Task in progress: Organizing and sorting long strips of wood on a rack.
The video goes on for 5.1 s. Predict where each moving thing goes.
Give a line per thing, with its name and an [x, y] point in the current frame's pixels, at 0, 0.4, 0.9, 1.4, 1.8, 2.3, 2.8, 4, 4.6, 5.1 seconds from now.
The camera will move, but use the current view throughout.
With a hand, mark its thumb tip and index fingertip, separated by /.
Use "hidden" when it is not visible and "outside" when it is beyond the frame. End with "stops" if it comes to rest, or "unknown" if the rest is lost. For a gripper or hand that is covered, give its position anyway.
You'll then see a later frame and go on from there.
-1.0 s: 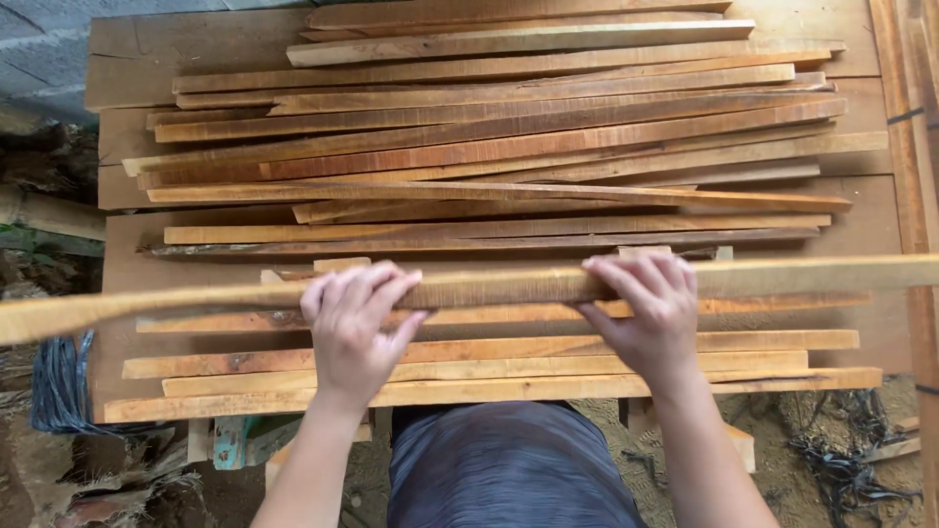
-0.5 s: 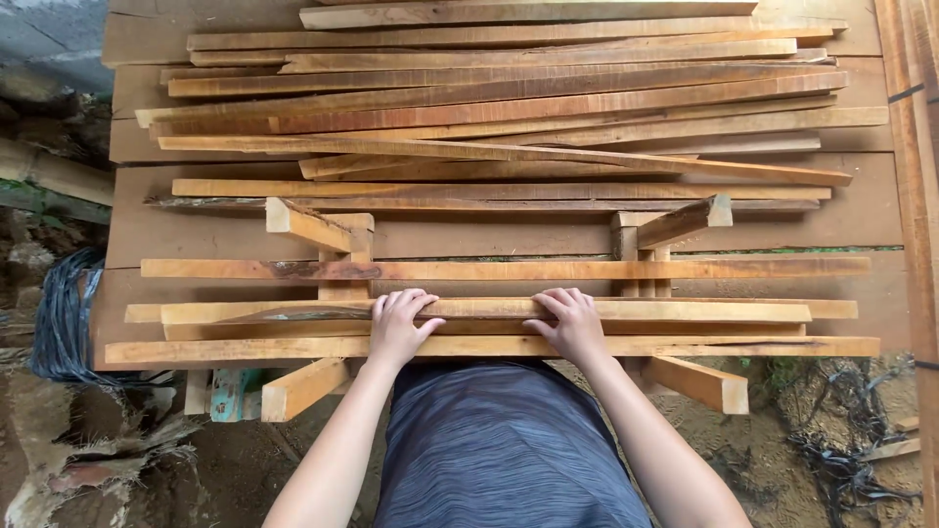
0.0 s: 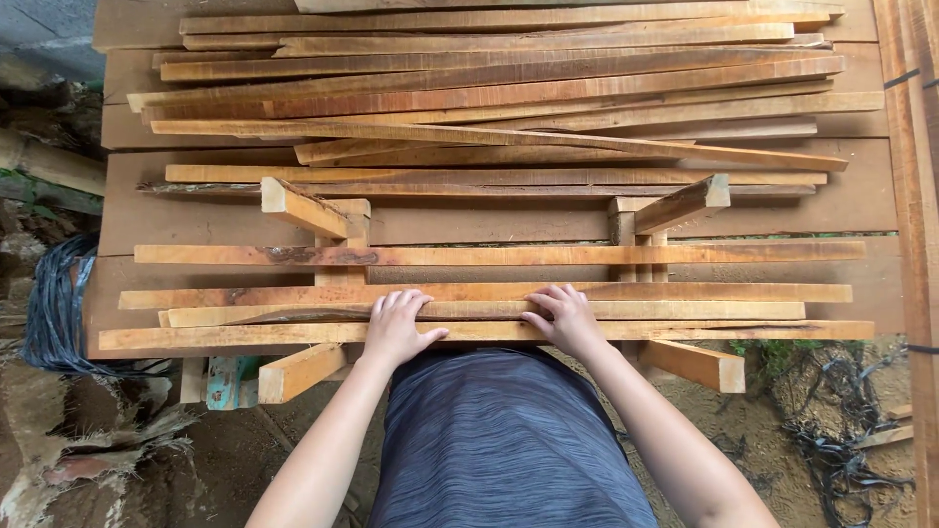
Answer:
orange wood strip with dark knot: [499, 255] [499, 255] [499, 255] [499, 255] [499, 255] [499, 255] [499, 255] [512, 277] [508, 295] [516, 294]
left hand: [443, 332]/[431, 301] [445, 338]/[433, 307] [445, 339]/[436, 299] [450, 349]/[440, 304] [455, 347]/[442, 305] [451, 345]/[446, 301] [457, 348]/[449, 300] [454, 352]/[448, 306] [454, 352]/[444, 284] [456, 351]/[446, 284]
right hand: [525, 316]/[529, 300] [519, 330]/[527, 305] [510, 323]/[517, 301] [506, 326]/[513, 307] [506, 329]/[516, 306] [494, 329]/[499, 305] [493, 318]/[494, 300] [492, 286]/[498, 267] [493, 300]/[497, 288] [474, 296]/[504, 296]

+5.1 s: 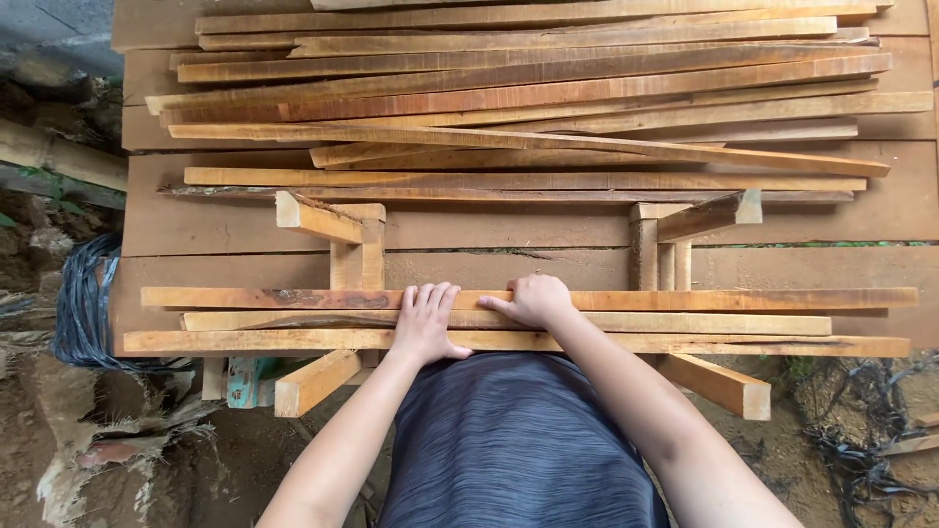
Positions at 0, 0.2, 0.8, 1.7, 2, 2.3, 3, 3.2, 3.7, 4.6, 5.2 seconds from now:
long golden and brown wood strip: [522, 180] [522, 180] [522, 180] [522, 180] [522, 180] [522, 180] [501, 185] [501, 154] [503, 270] [516, 339] [510, 332]
left hand: [463, 356]/[454, 289] [464, 357]/[453, 290] [464, 357]/[453, 290] [462, 354]/[453, 286] [476, 296]/[453, 279] [448, 228]/[432, 191] [432, 219]/[427, 181] [441, 192]/[427, 151] [433, 293]/[426, 256] [437, 354]/[438, 327] [446, 347]/[438, 323]
right hand: [482, 303]/[513, 303] [484, 305]/[514, 303] [485, 307]/[510, 299] [474, 303]/[515, 302] [502, 261]/[511, 252] [528, 221]/[541, 184] [541, 217]/[545, 173] [530, 190]/[541, 139] [559, 285]/[572, 254] [537, 353]/[536, 326] [533, 347]/[539, 322]

